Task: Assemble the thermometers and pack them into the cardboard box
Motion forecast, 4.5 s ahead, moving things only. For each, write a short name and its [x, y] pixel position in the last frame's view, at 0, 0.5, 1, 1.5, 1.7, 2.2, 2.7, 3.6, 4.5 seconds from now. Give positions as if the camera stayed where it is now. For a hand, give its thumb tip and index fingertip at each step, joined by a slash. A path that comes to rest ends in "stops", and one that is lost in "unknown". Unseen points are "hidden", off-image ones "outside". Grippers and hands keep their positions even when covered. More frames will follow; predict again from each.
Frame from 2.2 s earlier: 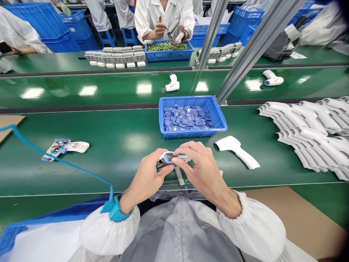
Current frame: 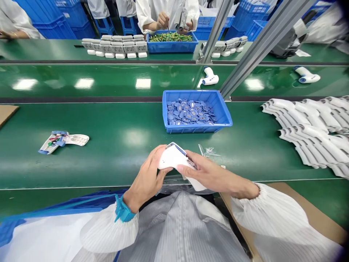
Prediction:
white and blue thermometer body: [179, 154] [171, 163] [162, 166] [165, 163] [165, 162] [165, 158] [168, 156] [156, 142] [138, 150]
left hand: [169, 166]/[168, 148] [172, 168]/[167, 162] [168, 166]/[169, 168] [169, 160]/[170, 152] [169, 164]/[172, 161] [177, 163]/[175, 158] [176, 159]/[173, 156] [153, 150]/[151, 144] [141, 136]/[144, 147]
right hand: [178, 165]/[177, 164] [176, 170]/[179, 174] [150, 138]/[163, 156] [161, 133]/[171, 154] [154, 136]/[167, 154] [159, 132]/[168, 152] [163, 127]/[171, 149] [185, 114]/[181, 115] [169, 108]/[168, 108]

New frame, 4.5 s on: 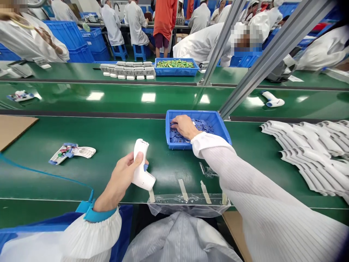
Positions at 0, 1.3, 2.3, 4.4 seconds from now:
white and blue thermometer body: [142, 166] [172, 170] [165, 176] [179, 100]
left hand: [146, 153]/[147, 162] [164, 157]/[160, 172] [168, 163]/[161, 163] [126, 87]/[123, 95]
right hand: [173, 126]/[171, 125] [179, 176]/[176, 170] [170, 183]/[169, 178] [216, 165]/[215, 170]

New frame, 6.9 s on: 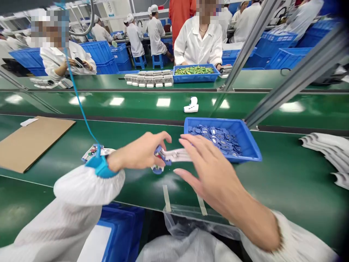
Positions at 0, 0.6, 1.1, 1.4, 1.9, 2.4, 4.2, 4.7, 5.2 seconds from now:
white and blue thermometer body: [169, 156] [196, 187] [196, 198] [189, 194] [189, 182] [187, 183] hidden hidden [215, 202]
stack of white shell halves: hidden hidden hidden hidden hidden hidden outside outside [283, 174]
left hand: [164, 162]/[170, 143] [198, 192]/[193, 179] [191, 194]/[197, 182] [191, 187]/[187, 175] [191, 186]/[186, 172] [192, 188]/[186, 171] unknown
right hand: [181, 168]/[180, 153] [206, 202]/[198, 191] [198, 188]/[198, 198] [228, 178]/[227, 180] [197, 196]/[188, 188] [194, 203]/[189, 189] outside outside [315, 201]/[324, 193]

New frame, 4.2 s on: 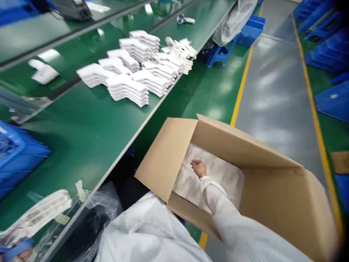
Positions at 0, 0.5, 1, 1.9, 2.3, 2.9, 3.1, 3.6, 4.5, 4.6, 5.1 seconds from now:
stack of white shell halves: [128, 90] [127, 89] [89, 127] hidden hidden hidden hidden hidden hidden hidden hidden
right hand: [192, 155]/[195, 153] [127, 88]/[133, 80] [99, 135]/[96, 124] outside outside unknown

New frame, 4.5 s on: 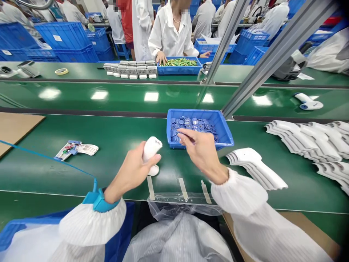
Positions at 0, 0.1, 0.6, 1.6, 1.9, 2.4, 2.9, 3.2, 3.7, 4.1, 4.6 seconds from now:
white and blue thermometer body: [152, 154] [161, 157] [170, 157] [174, 176] [162, 176] [154, 173] [112, 90] stops
white and blue thermometer body: [76, 150] [76, 150] [76, 150] [76, 150] [76, 150] [76, 150] [76, 150] [90, 147] [164, 167] [178, 166] [181, 173]
left hand: [158, 154]/[151, 153] [167, 157]/[162, 155] [173, 163]/[168, 159] [169, 162]/[165, 169] [152, 153]/[148, 172] [144, 152]/[134, 162] [76, 111]/[72, 115] [89, 153]/[84, 151] [165, 176]/[163, 175] [182, 172]/[174, 166] [180, 170]/[179, 170]
right hand: [180, 135]/[175, 132] [176, 142]/[170, 137] [179, 152]/[173, 145] [181, 173]/[181, 175] [167, 176]/[169, 183] [176, 178]/[176, 169] [191, 188]/[190, 178] [177, 182]/[175, 177] [166, 164]/[167, 170] [206, 168]/[208, 173] [259, 169]/[262, 168]

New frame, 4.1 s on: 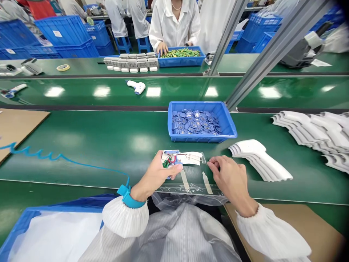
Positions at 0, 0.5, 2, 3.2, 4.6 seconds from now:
white and blue thermometer body: [179, 158] [182, 165] [179, 169] [150, 156] [176, 154]
white thermometer shell half: hidden [260, 151] [178, 173] hidden hidden
left hand: [183, 163]/[175, 157] [181, 161]/[180, 162] [186, 179]/[182, 169] [148, 164]/[144, 156] [172, 152]/[171, 151]
right hand: [208, 160]/[210, 165] [263, 161]/[266, 160] [181, 172]/[181, 166] [182, 121]/[180, 124] [186, 153]/[181, 148]

